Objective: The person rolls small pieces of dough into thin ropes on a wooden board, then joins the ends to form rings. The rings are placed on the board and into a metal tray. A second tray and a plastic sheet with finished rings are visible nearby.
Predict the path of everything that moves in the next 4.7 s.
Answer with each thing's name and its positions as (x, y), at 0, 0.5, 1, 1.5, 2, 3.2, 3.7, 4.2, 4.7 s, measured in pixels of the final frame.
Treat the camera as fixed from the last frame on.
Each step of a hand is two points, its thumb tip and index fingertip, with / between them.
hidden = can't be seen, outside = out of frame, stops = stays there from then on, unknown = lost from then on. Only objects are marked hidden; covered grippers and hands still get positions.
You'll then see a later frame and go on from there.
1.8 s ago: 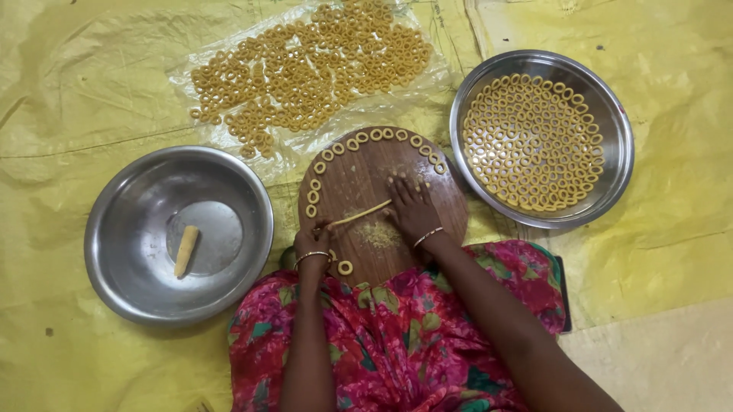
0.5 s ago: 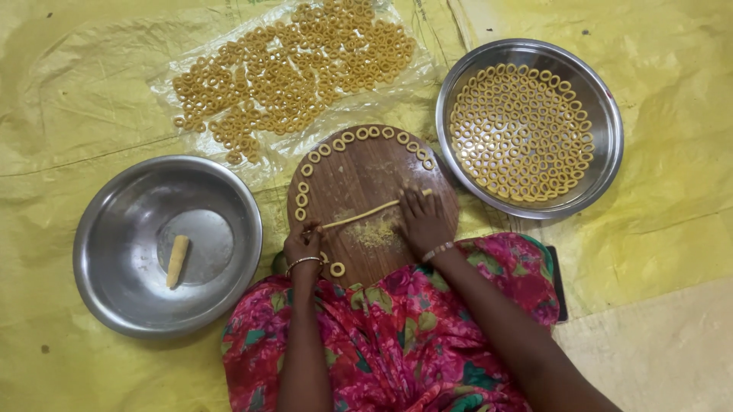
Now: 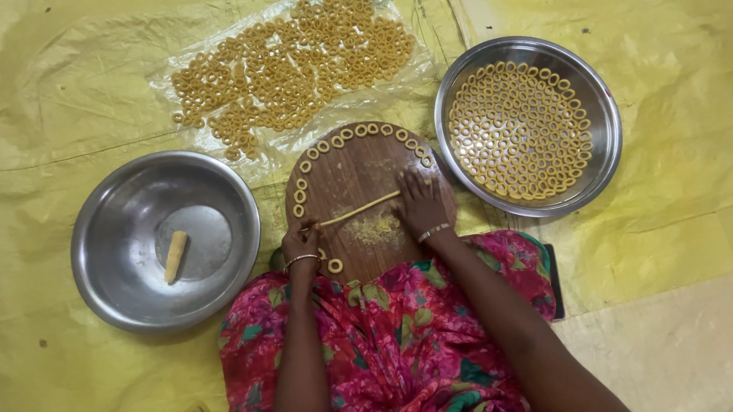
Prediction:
thin dough rope: (369, 205) (368, 207) (394, 206) (418, 211) (394, 210) (412, 208) (433, 193) (436, 180) (424, 174)
left hand: (318, 226)/(315, 219) (316, 227)/(313, 219) (344, 224)/(346, 222) (343, 220)/(353, 214) (359, 225)/(357, 223) (364, 224)/(361, 220) (365, 216)/(359, 211) (334, 205)/(332, 200) (344, 203)/(345, 199)
right hand: (394, 206)/(401, 175) (398, 203)/(407, 173) (387, 235)/(381, 213) (377, 228)/(376, 215) (390, 229)/(388, 225) (373, 223)/(367, 211) (367, 215)/(363, 208) (360, 216)/(356, 209) (362, 199)/(360, 194)

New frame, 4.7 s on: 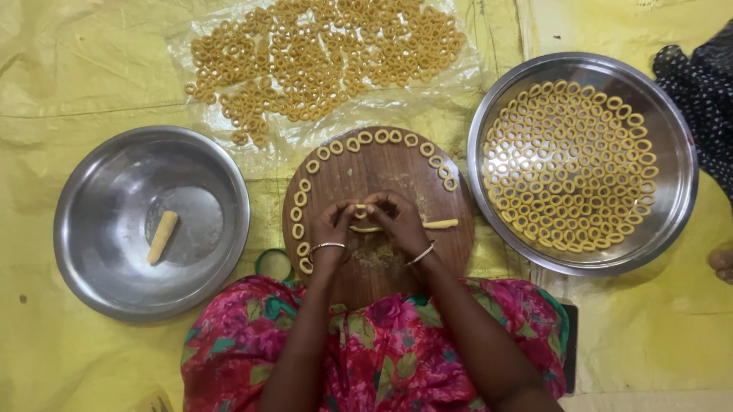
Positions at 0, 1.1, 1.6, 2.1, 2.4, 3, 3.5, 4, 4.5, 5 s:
thin dough rope: (421, 225) (421, 225) (395, 230) (378, 242) (409, 232) (405, 228) (429, 230) stops
small dough ring: (360, 211) (388, 199) (455, 200) stops
left hand: (353, 207)/(356, 202) (369, 213)/(363, 198) (345, 208)/(341, 200) (341, 230)/(342, 218) (346, 219)/(347, 217) (344, 215)/(354, 221) (367, 211)/(367, 207) (368, 213)/(370, 210) (371, 218)/(370, 212) (372, 220)/(365, 213)
right hand: (370, 208)/(369, 202) (391, 199)/(394, 191) (463, 195)/(462, 192) (390, 226)/(385, 217) (360, 235)/(349, 216) (361, 241)/(355, 227) (389, 221)/(388, 211) (381, 222)/(381, 212) (378, 223)/(378, 216) (379, 221)/(374, 208)

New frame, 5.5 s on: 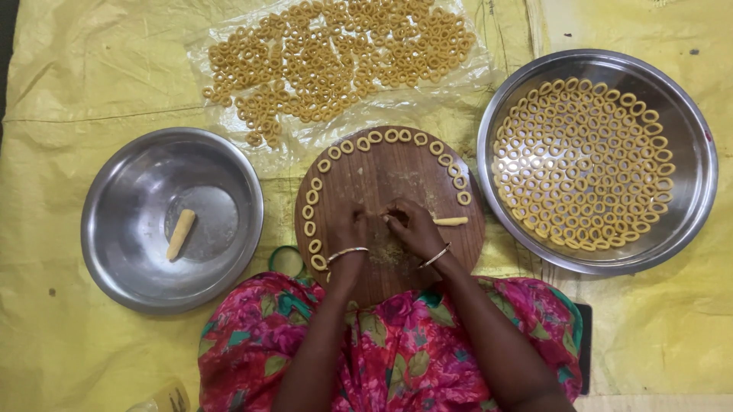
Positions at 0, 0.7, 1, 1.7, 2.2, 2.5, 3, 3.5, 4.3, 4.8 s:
thin dough rope: (439, 222) (439, 222) (439, 222) (396, 231) (279, 268) (291, 256) (328, 253) (328, 253) (290, 249) (287, 259)
small dough ring: (373, 214) (361, 209) (361, 210) (356, 212) (326, 204) (330, 207) (369, 211) (483, 209) (473, 217) (473, 217)
left hand: (366, 216)/(363, 212) (356, 203)/(358, 199) (357, 203)/(358, 198) (353, 208)/(350, 197) (324, 197)/(324, 188) (327, 204)/(327, 192) (359, 206)/(365, 204) (357, 202)/(358, 198) (345, 226)/(347, 214) (336, 221)/(341, 205)
right hand: (385, 218)/(386, 211) (378, 233)/(371, 221) (390, 230)/(381, 213) (444, 222)/(446, 210) (381, 228)/(381, 208) (387, 213)/(385, 197) (382, 212)/(383, 204) (491, 207)/(496, 205) (407, 211)/(408, 199) (388, 243)/(385, 211)

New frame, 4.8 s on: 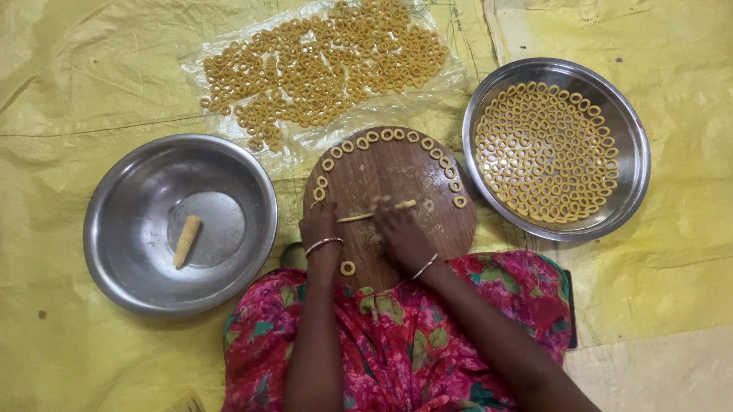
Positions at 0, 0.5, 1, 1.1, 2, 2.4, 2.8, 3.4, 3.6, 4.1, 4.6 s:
thin dough rope: (371, 214) (358, 210) (353, 202) (353, 209) (360, 207) (370, 208) (378, 212) (353, 213) (350, 205) (355, 202) (364, 199)
left hand: (331, 221)/(335, 205) (321, 208)/(321, 201) (322, 210)/(322, 203) (323, 210)/(322, 203) (330, 210)/(328, 203) (342, 220)/(342, 205) (340, 224)/(343, 213) (326, 221)/(326, 213) (322, 217)/(321, 209) (325, 213)/(320, 209) (327, 210)/(322, 204)
right hand: (378, 239)/(375, 209) (362, 236)/(361, 206) (363, 214)/(366, 183) (367, 230)/(371, 196) (383, 234)/(388, 201) (388, 237)/(395, 203) (415, 217)/(413, 207) (386, 242)/(382, 214) (371, 226)/(371, 196) (375, 222)/(377, 193) (381, 225)/(383, 193)

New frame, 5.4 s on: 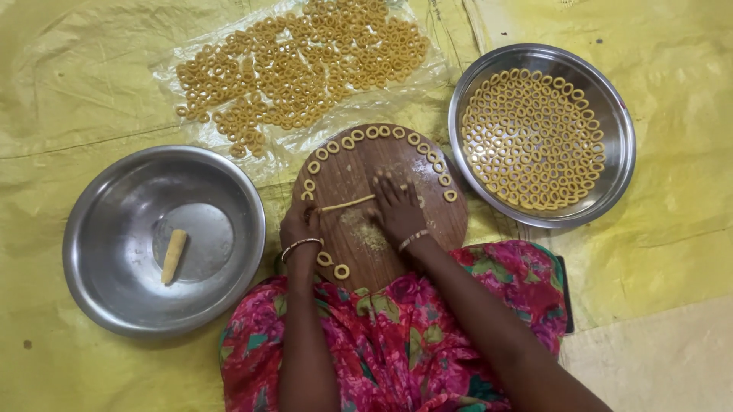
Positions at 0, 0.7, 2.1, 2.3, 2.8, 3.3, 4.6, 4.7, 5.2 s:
thin dough rope: (363, 199) (369, 207) (367, 204) (368, 198) (367, 201) (373, 208) (349, 213) stops
left hand: (317, 210)/(313, 204) (317, 211)/(313, 204) (316, 212)/(313, 204) (314, 213)/(312, 204) (314, 212)/(312, 204) (315, 214)/(314, 203) (289, 220)/(286, 210) stops
right hand: (370, 213)/(375, 180) (387, 239)/(393, 204) (389, 215)/(399, 183) (385, 196)/(394, 166) (393, 202)/(402, 172) (427, 220)/(424, 200) (381, 235)/(386, 198) (385, 244)/(392, 207) (386, 232)/(395, 198)

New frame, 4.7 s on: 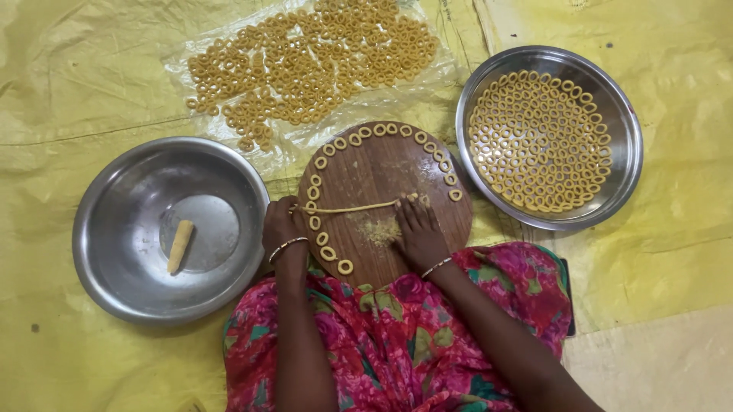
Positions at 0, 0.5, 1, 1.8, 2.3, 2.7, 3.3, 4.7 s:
thin dough rope: (359, 208) (357, 203) (356, 199) (361, 204) (363, 204) (363, 197) (363, 196) (358, 191)
left hand: (296, 209)/(294, 199) (296, 210)/(294, 199) (297, 212)/(294, 199) (298, 210)/(294, 199) (296, 210)/(293, 199) (296, 209)/(292, 198) (294, 210)/(290, 198) (283, 194)/(276, 186)
right hand: (390, 238)/(398, 201) (390, 227)/(400, 192) (388, 204)/(398, 173) (403, 222)/(415, 189) (411, 226)/(420, 194) (403, 203)/(414, 171) (404, 195)/(418, 165) (428, 192)/(425, 180)

